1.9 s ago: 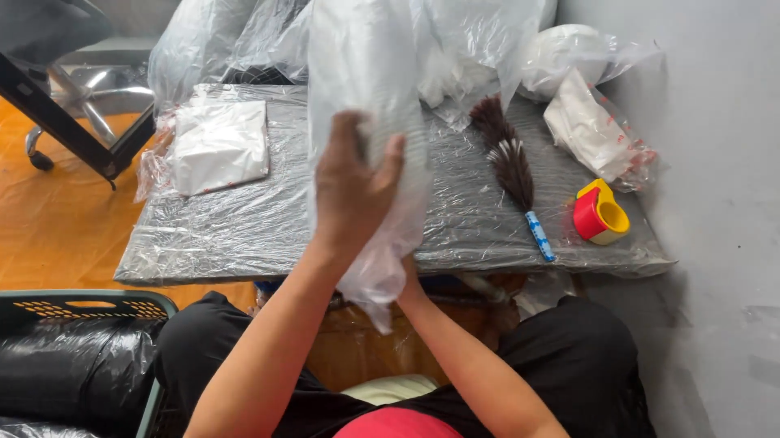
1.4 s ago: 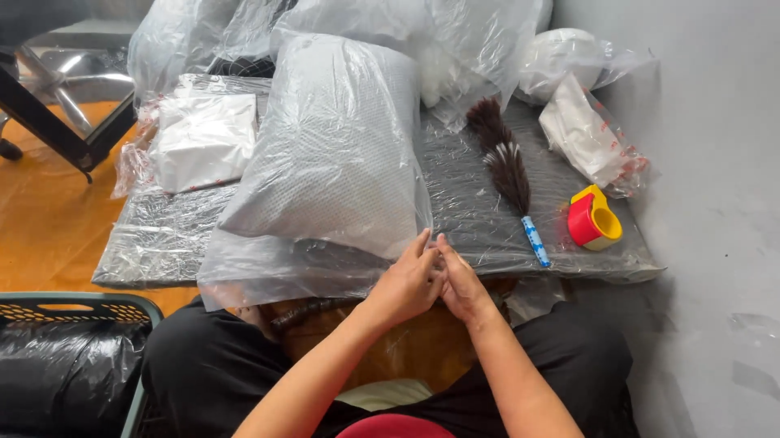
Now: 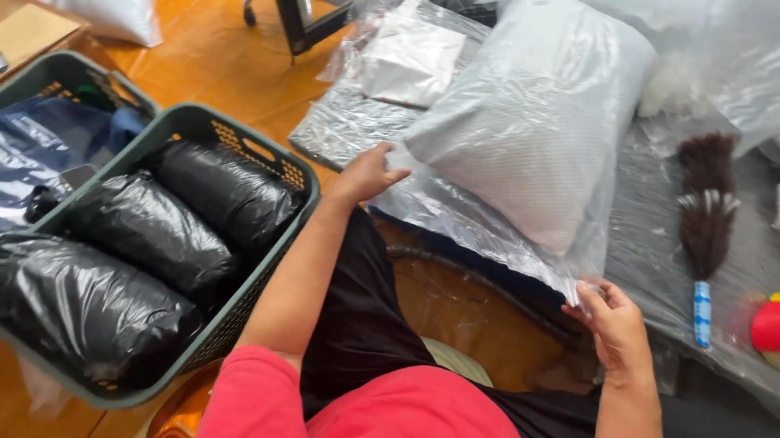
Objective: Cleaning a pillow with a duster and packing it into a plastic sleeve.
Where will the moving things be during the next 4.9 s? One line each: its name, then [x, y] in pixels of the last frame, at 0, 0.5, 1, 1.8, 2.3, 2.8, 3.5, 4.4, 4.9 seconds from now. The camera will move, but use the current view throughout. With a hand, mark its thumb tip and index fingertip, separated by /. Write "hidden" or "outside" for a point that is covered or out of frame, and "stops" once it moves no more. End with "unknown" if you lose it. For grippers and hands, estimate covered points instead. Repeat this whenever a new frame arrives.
white pillow in clear plastic sleeve: [530, 134] [535, 141] [512, 151] [514, 148] [519, 144] [520, 141] [516, 143] [523, 143] [522, 145]
vacuum hose with gray nozzle: [469, 268] [537, 294] [598, 301] [568, 303] [610, 282] [597, 285] [622, 263] [619, 266] [619, 270]
left hand: [406, 174]/[390, 149] [472, 224]/[466, 230] [542, 280]/[531, 297] [518, 263]/[514, 260] [548, 269]/[525, 267] [544, 281]/[529, 268] [546, 278]/[532, 267] [558, 273]/[541, 275] [546, 269]/[539, 275]
right hand: [588, 285]/[584, 280] [528, 330]/[536, 325] [554, 317]/[578, 318] [529, 350]/[538, 322] [554, 310]/[548, 337] [546, 313]/[544, 317] [551, 294]/[571, 264] [549, 292]/[570, 281] [551, 293]/[571, 290]

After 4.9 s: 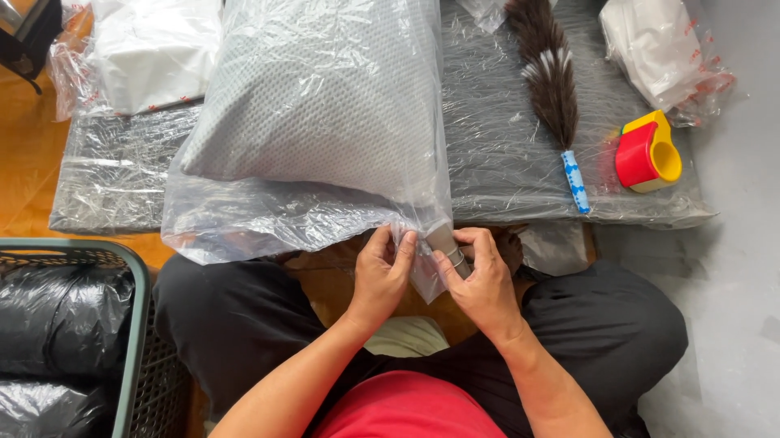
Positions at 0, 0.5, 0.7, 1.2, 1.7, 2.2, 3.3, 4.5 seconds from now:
vacuum hose with gray nozzle: [448, 251] [448, 251] [450, 251] [448, 251] [449, 255] [454, 247] [439, 246] [434, 236]
left hand: [415, 236]/[414, 242] [424, 241]/[412, 237] [427, 246]/[414, 235] [427, 234]/[410, 231] [445, 236]/[424, 221] [442, 234]/[435, 232] [458, 302]/[441, 252] [449, 299]/[419, 252]
right hand: [435, 253]/[455, 237] [435, 258]/[455, 237] [436, 258]/[455, 221] [433, 260]/[453, 241] [436, 262]/[452, 244] [434, 245]/[454, 217] [454, 231]/[461, 224] [442, 245]/[447, 225]

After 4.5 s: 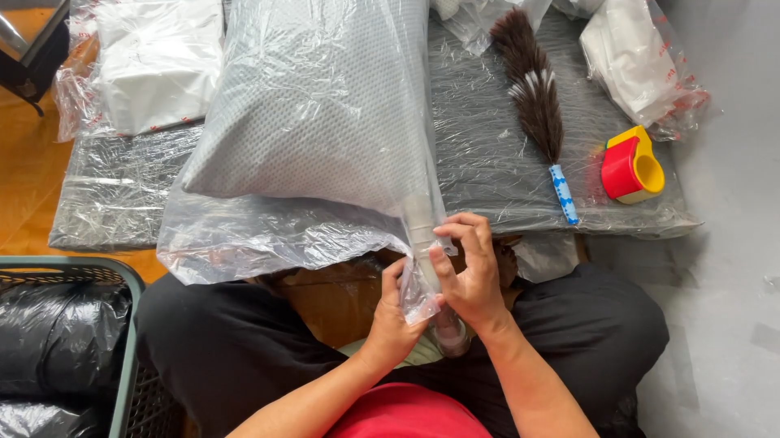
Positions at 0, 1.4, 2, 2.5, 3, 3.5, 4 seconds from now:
white pillow in clear plastic sleeve: [317, 116] [323, 114] [312, 115] [316, 114] [323, 107] [335, 116] [344, 123]
vacuum hose with gray nozzle: [424, 243] [403, 232] [394, 230] [398, 228] [402, 225] [428, 239] [430, 239]
left hand: [440, 304]/[410, 260] [379, 257]/[395, 262] [397, 246]/[409, 257] [416, 246]/[415, 246] [380, 239]/[359, 236] [343, 237]/[347, 228] [395, 285]/[393, 285]
right hand: [431, 251]/[436, 232] [391, 256]/[410, 243] [433, 229]/[413, 254] [384, 224]/[379, 241] [382, 230]/[390, 235] [400, 252]/[408, 254] [411, 251]/[415, 254]

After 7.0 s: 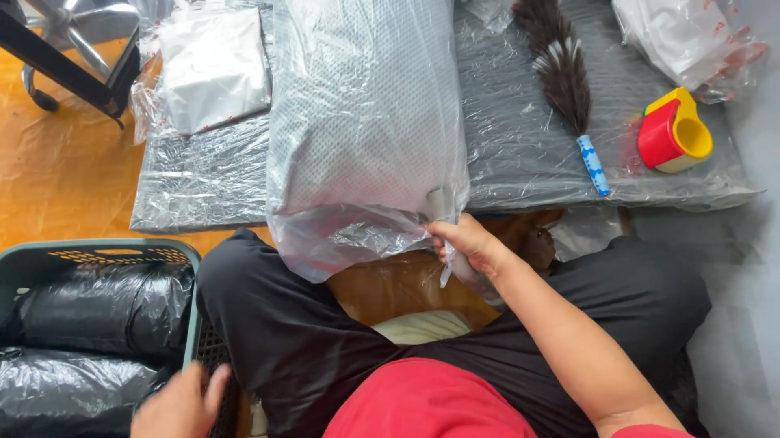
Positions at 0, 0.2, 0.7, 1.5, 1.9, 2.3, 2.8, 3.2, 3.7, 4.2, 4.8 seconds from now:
white pillow in clear plastic sleeve: [366, 116] [369, 99] [371, 88] [370, 99] stops
left hand: [216, 343]/[194, 344] [278, 189]/[253, 175] [375, 99]/[319, 73] [376, 106]/[323, 77] [379, 107]/[328, 81] [379, 108]/[330, 86] [380, 111]/[332, 91] stops

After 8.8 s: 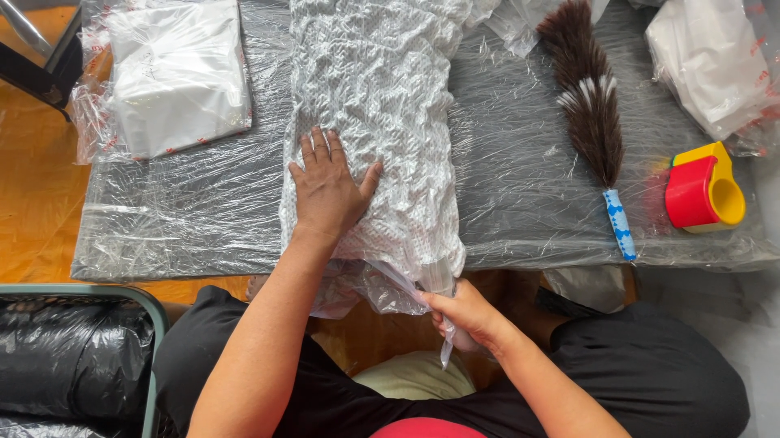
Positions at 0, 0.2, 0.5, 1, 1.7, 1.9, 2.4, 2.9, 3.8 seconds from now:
left hand: [381, 165]/[330, 137] [381, 165]/[330, 137] [382, 166]/[331, 138] [382, 166]/[331, 139] [381, 167]/[332, 139] [382, 167]/[332, 138] [382, 167]/[333, 139] [381, 167]/[333, 140] [371, 177]/[301, 148]

